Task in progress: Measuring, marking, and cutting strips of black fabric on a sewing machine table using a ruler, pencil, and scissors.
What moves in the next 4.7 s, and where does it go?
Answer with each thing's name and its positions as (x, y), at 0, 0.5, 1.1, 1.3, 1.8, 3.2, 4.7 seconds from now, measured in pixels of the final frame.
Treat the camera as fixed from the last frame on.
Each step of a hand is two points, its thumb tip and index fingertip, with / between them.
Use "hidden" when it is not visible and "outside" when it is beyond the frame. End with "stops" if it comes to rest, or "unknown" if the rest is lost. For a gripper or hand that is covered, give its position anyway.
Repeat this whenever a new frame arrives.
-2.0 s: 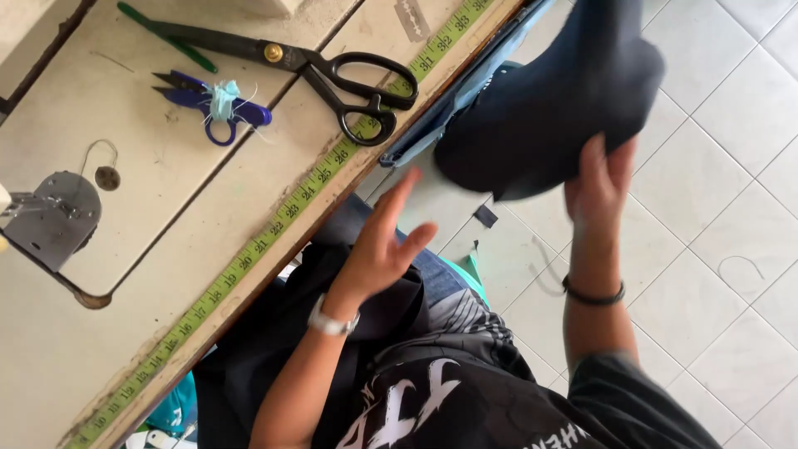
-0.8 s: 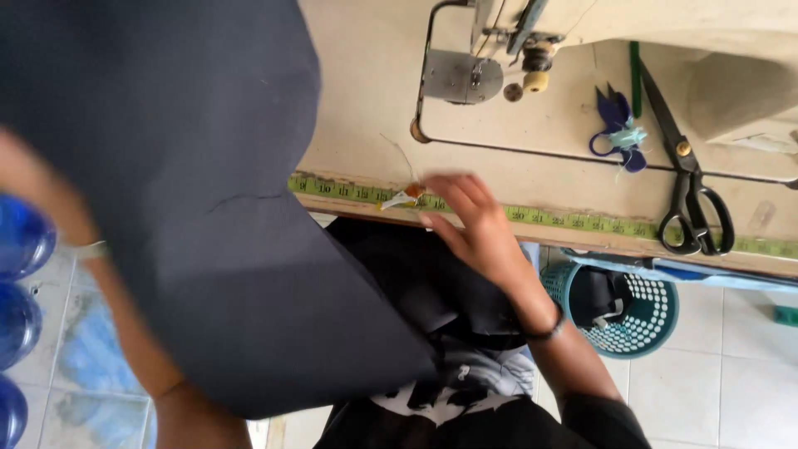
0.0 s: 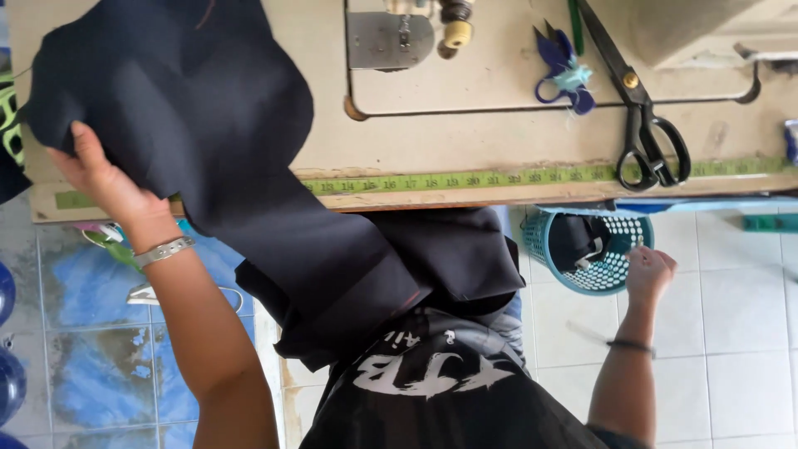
large curved black fabric piece: (206, 125) (217, 134) (317, 151) (307, 145) (399, 175) (413, 147) (241, 136)
left hand: (79, 127)/(56, 120) (104, 128)/(66, 132) (314, 245)/(264, 179) (341, 213)/(306, 154) (333, 273)/(296, 170) outside (53, 152)/(76, 117)
right hand: (637, 252)/(637, 262) (526, 274)/(518, 275) (366, 180)/(361, 167) (334, 185)/(334, 189) (460, 192)/(453, 196) (473, 198)/(470, 220) (604, 269)/(562, 251)

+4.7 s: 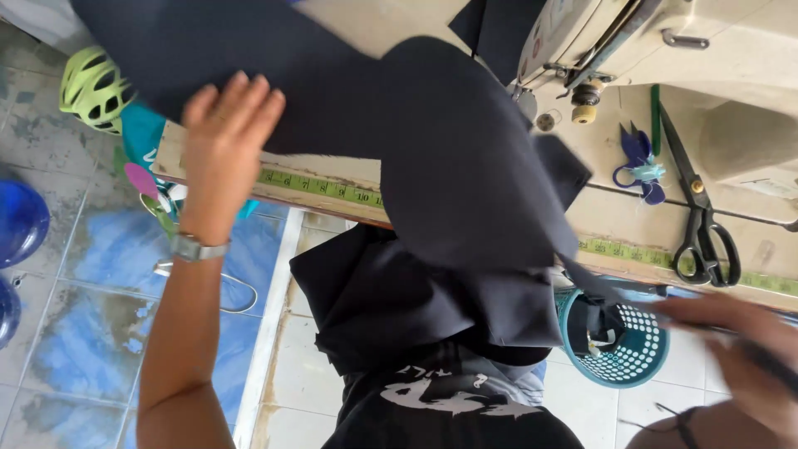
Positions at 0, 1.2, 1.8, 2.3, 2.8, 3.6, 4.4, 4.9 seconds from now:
large curved black fabric piece: (418, 143) (442, 169) (468, 186) (460, 177) (479, 169) (523, 176) (538, 183) (538, 183)
large black tailor's scissors: (697, 190) (697, 190) (697, 190) (697, 190) (697, 190) (697, 190) (691, 194) (681, 329)
left hand: (244, 118)/(278, 96) (309, 138)/(294, 98) (337, 174)/(323, 135) (207, 100)/(196, 98) (223, 55)/(210, 63) (432, 225)/(420, 180) (487, 236)/(494, 200) (472, 193)/(509, 158)
right hand: (702, 327)/(661, 304) (498, 179)/(508, 136) (568, 108)/(589, 68) (480, 207)/(487, 168) (459, 222)/(461, 186) (450, 186)/(469, 149) (679, 266)/(699, 257) (660, 393)/(642, 367)

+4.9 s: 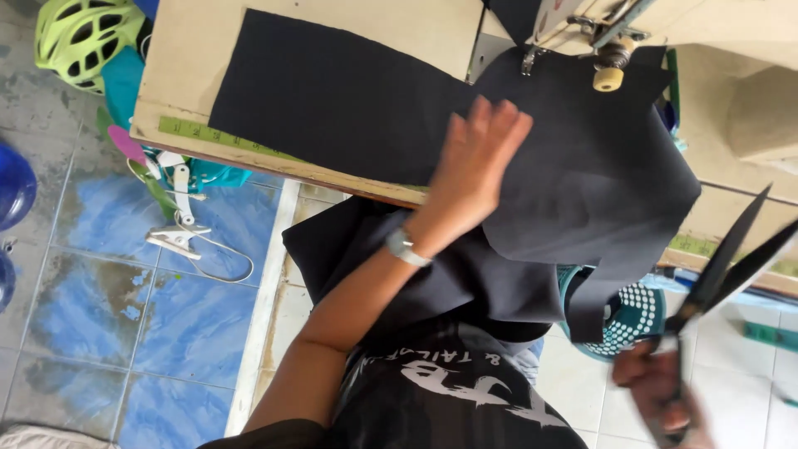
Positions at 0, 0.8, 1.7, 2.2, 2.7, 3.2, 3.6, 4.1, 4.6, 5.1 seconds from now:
large curved black fabric piece: (549, 162) (549, 162) (549, 162) (549, 162) (549, 162) (549, 162) (549, 162) (544, 144) hidden hidden
rectangular black fabric strip: hidden hidden hidden (310, 63) (306, 59) (336, 52) (344, 61) (342, 59) (342, 58) (370, 66)
large black tailor's scissors: (692, 309) (427, 239) (411, 174) (416, 159) (423, 160) (726, 161) (721, 125) stops
left hand: (481, 162)/(524, 123) (410, 125)/(423, 83) (389, 132)/(399, 91) (393, 136)/(403, 94) (393, 135)/(403, 94) (457, 123)/(469, 108) (335, 80)/(335, 61) (341, 87)/(333, 64) (342, 85)/(332, 64) (361, 90)/(361, 72)
right hand: (664, 372)/(647, 346) (438, 282)/(411, 310) (395, 217)/(394, 254) (404, 186)/(401, 215) (413, 214)/(419, 258) (682, 197)/(703, 232) (685, 195)/(709, 182) (554, 164)/(560, 157) (683, 23)/outside (489, 97)/(488, 70)

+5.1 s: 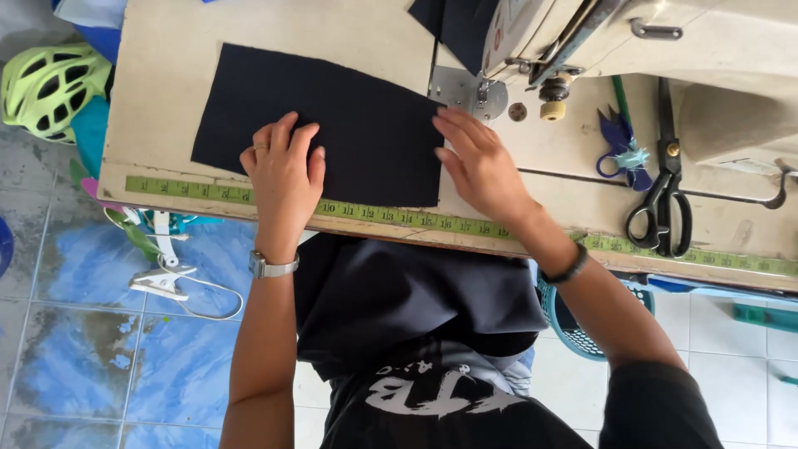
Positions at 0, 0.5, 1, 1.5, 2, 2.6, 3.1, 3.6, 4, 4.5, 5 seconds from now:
rectangular black fabric strip: (322, 127) (335, 140) (330, 150) (375, 177) (378, 146) (381, 143) (379, 142) (382, 143) (369, 141) (368, 146) (364, 154)
left hand: (316, 148)/(314, 133) (474, 136)/(482, 112) (302, 147)/(301, 130) (300, 227)/(303, 199) (272, 138)/(265, 145) (280, 118)/(264, 126) (281, 118)/(261, 116) (339, 128)/(296, 118) (352, 114)/(303, 72) (362, 119)/(327, 106) (380, 212)/(369, 194)
right hand: (442, 147)/(438, 121) (454, 198)/(459, 150) (479, 183)/(493, 156) (470, 240)/(466, 224) (495, 159)/(493, 168) (485, 146)/(498, 157) (483, 147)/(499, 157) (477, 164)/(496, 170) (455, 212)/(474, 197) (436, 235)/(412, 211) (411, 199)/(404, 194)

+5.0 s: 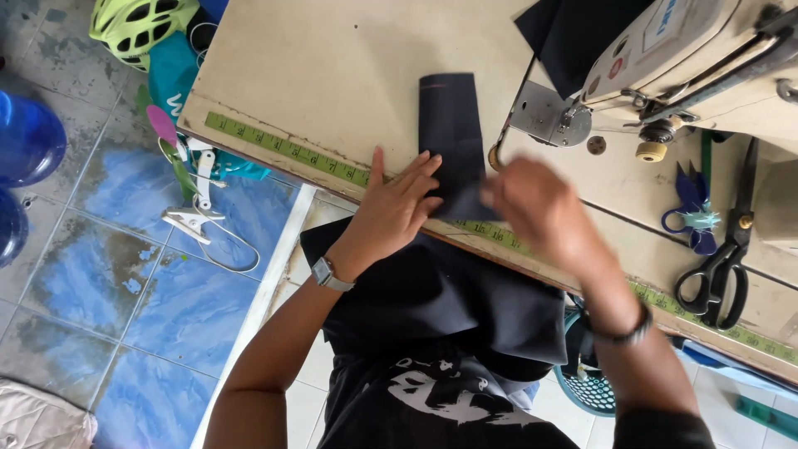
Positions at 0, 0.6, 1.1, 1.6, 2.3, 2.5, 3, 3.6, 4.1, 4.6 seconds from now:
rectangular black fabric strip: (451, 143) (449, 149) (422, 148) (452, 186) (495, 241) (496, 250) (509, 270) (484, 264) (568, 231) (444, 324)
bunched black garment: (443, 299) (443, 299) (443, 299) (443, 299) (443, 299) (443, 299) (443, 299) (443, 299) (443, 299) (420, 337)
left hand: (447, 203)/(437, 184) (426, 194)/(417, 200) (378, 193)/(365, 195) (379, 161)/(387, 154) (423, 206)/(419, 197) (437, 206)/(434, 194) (461, 258)/(446, 242) (449, 238)/(452, 229) (366, 277)/(355, 275) (392, 349)/(397, 346)
right hand: (491, 197)/(483, 190) (437, 103)/(440, 89) (456, 100)/(466, 95) (510, 178)/(508, 150) (555, 247)/(573, 242) (562, 244)/(578, 253) (570, 255)/(585, 264) (541, 256)/(557, 233) (643, 253)/(662, 253) (494, 363)/(489, 357)

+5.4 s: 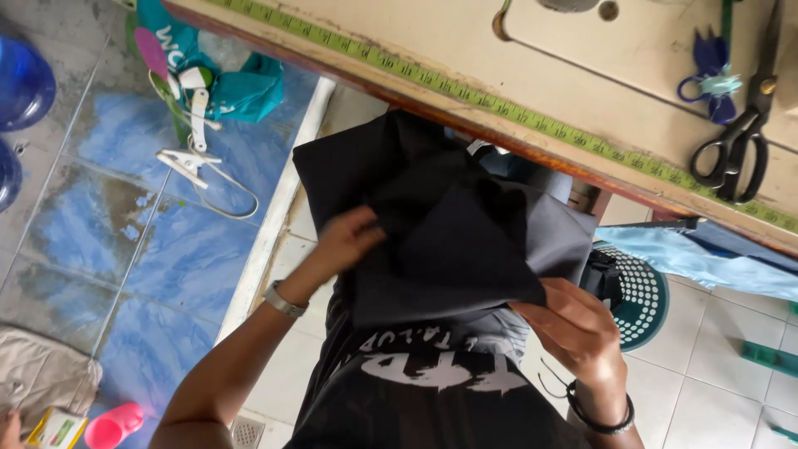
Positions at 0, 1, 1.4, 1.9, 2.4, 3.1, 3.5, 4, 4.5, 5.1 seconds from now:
rectangular black fabric strip: (468, 249) (486, 286) (483, 190) (484, 171) (490, 179) (524, 60) (525, 63) (515, 18) (512, 24) (506, 25)
large black tailor's scissors: (761, 95) (761, 95) (761, 95) (761, 95) (761, 95) (761, 95) (761, 95) (760, 94) (595, 202) (532, 150)
bunched black garment: (418, 206) (428, 189) (447, 155) (444, 143) (444, 152) (445, 206) stops
left hand: (385, 232)/(378, 222) (367, 149)/(323, 177) (411, 113)/(372, 142) (419, 134)/(369, 128) (407, 165)/(401, 170) (389, 87)/(412, 56) (523, 93)/(523, 65) (482, 38)/(506, 34) (507, 72)/(541, 34) (506, 68)/(541, 36)
right hand: (516, 300)/(509, 303) (559, 264)/(553, 255) (549, 178)/(555, 168) (547, 153)/(555, 140) (551, 160)/(562, 148) (601, 94)/(614, 99) (513, 137)/(529, 130) (721, 160)/(748, 158) (605, 261)/(557, 268) (550, 196)/(507, 210)

